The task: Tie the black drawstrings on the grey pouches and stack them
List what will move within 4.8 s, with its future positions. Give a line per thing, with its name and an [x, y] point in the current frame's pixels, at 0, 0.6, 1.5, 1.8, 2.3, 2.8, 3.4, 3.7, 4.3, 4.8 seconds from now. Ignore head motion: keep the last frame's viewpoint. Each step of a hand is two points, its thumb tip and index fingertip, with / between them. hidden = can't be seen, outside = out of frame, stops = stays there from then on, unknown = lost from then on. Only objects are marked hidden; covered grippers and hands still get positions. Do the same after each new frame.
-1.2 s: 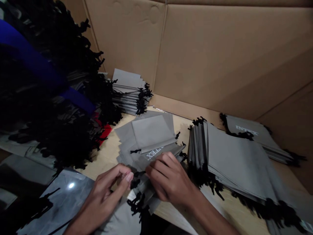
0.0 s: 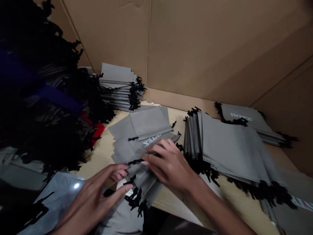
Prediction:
grey drawstring pouch: [147, 150] [146, 147] [154, 147] stops
grey drawstring pouch: hidden [145, 171] [158, 174] [159, 174] [159, 173] [162, 172] [162, 174] [160, 175] [156, 173] [155, 171]
left hand: [129, 182]/[127, 167] [137, 183]/[136, 178] [154, 189]/[155, 179] [154, 191]/[156, 181] [156, 194]/[157, 186] [157, 194]/[156, 183] [150, 188]/[154, 181] [147, 193]/[150, 188] [149, 200]/[153, 194] [152, 198]/[152, 193]
right hand: [145, 163]/[143, 161] [153, 158]/[152, 159] [169, 195]/[165, 192] [169, 196]/[167, 194] [170, 199]/[166, 194] [171, 199]/[166, 195] [177, 186]/[170, 188] [174, 198]/[171, 199] [166, 192]/[163, 188] [169, 193]/[166, 187]

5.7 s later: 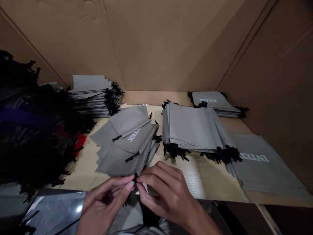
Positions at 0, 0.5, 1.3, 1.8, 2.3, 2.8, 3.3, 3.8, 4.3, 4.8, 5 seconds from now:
grey drawstring pouch: [133, 164] [133, 167] [132, 167] [131, 164] [130, 163] [129, 162] [128, 161] [124, 158] stops
left hand: [134, 183]/[134, 179] [134, 188]/[135, 186] [132, 189]/[137, 187] [130, 181]/[133, 179] [127, 185]/[131, 186] [128, 180]/[131, 174] [116, 182]/[119, 176] [112, 177]/[113, 167] [111, 175]/[113, 165] [109, 173]/[108, 165] [114, 174]/[111, 162]
right hand: [141, 184]/[138, 183] [144, 187]/[138, 184] [143, 190]/[137, 188] [138, 186]/[133, 182] [140, 184]/[134, 184] [136, 180]/[132, 180] [124, 176]/[122, 170] [116, 169]/[116, 165] [121, 168]/[118, 169] [123, 166]/[119, 166] [121, 167]/[119, 166]

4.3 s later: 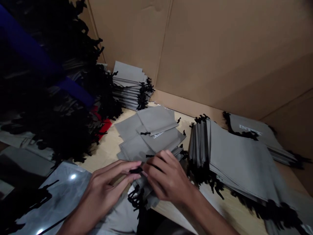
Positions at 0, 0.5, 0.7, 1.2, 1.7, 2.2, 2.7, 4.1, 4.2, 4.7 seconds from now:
grey drawstring pouch: [151, 162] [150, 162] [150, 161] [150, 162] [151, 160] [149, 156] [145, 153] [147, 147] stops
grey drawstring pouch: hidden hidden hidden hidden hidden hidden [143, 182] [157, 179] stops
left hand: [135, 174]/[140, 166] [133, 171]/[132, 162] [138, 176]/[138, 161] [137, 172]/[141, 174] [141, 173]/[143, 170] [138, 168]/[136, 166] [133, 199]/[134, 193] [150, 192]/[149, 179] [151, 195]/[150, 181] [154, 202]/[151, 190]
right hand: [147, 172]/[143, 170] [149, 170]/[144, 168] [147, 170]/[144, 168] [150, 173]/[146, 176] [148, 171]/[146, 169] [151, 168]/[144, 168] [153, 174]/[157, 148] [162, 205]/[162, 202] [162, 205]/[162, 204] [161, 206]/[159, 204]

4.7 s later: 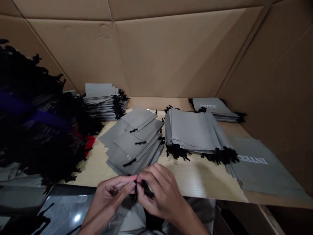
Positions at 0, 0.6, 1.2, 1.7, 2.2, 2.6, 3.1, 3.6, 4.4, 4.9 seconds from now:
grey drawstring pouch: [137, 168] [136, 168] [137, 166] [137, 165] [136, 162] [134, 161] [133, 161] [133, 160] [137, 159] [139, 158]
left hand: [136, 183]/[138, 178] [132, 188]/[133, 186] [127, 188]/[128, 192] [131, 194]/[127, 195] [131, 166]/[134, 173] [128, 168]/[129, 171] [113, 174]/[108, 183] [126, 177]/[124, 167] [122, 174]/[124, 174] [123, 172]/[125, 173]
right hand: [142, 184]/[139, 182] [144, 188]/[139, 184] [135, 191]/[136, 186] [138, 191]/[135, 189] [135, 172]/[130, 171] [134, 169]/[128, 165] [129, 170]/[126, 167] [130, 167]/[127, 165] [130, 172]/[132, 172] [130, 171]/[135, 172]

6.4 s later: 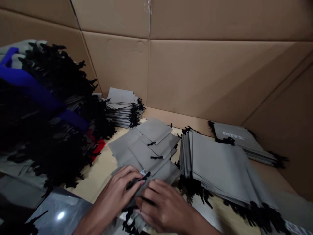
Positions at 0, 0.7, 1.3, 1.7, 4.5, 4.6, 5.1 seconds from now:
grey drawstring pouch: [156, 180] [160, 175] [161, 171] [161, 169] [143, 169] stops
left hand: [140, 180]/[145, 181] [140, 173]/[140, 172] unknown
right hand: [137, 211]/[138, 202] [136, 210]/[144, 207] unknown

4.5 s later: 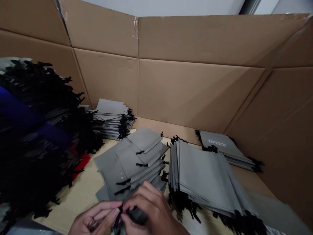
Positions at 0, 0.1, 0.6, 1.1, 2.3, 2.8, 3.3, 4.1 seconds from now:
right hand: [127, 216]/[126, 212] [128, 215]/[128, 212] [137, 218]/[129, 213] [133, 224]/[129, 224] [129, 215]/[125, 212] [126, 207]/[122, 203] [124, 209]/[120, 205] [131, 210]/[124, 208]

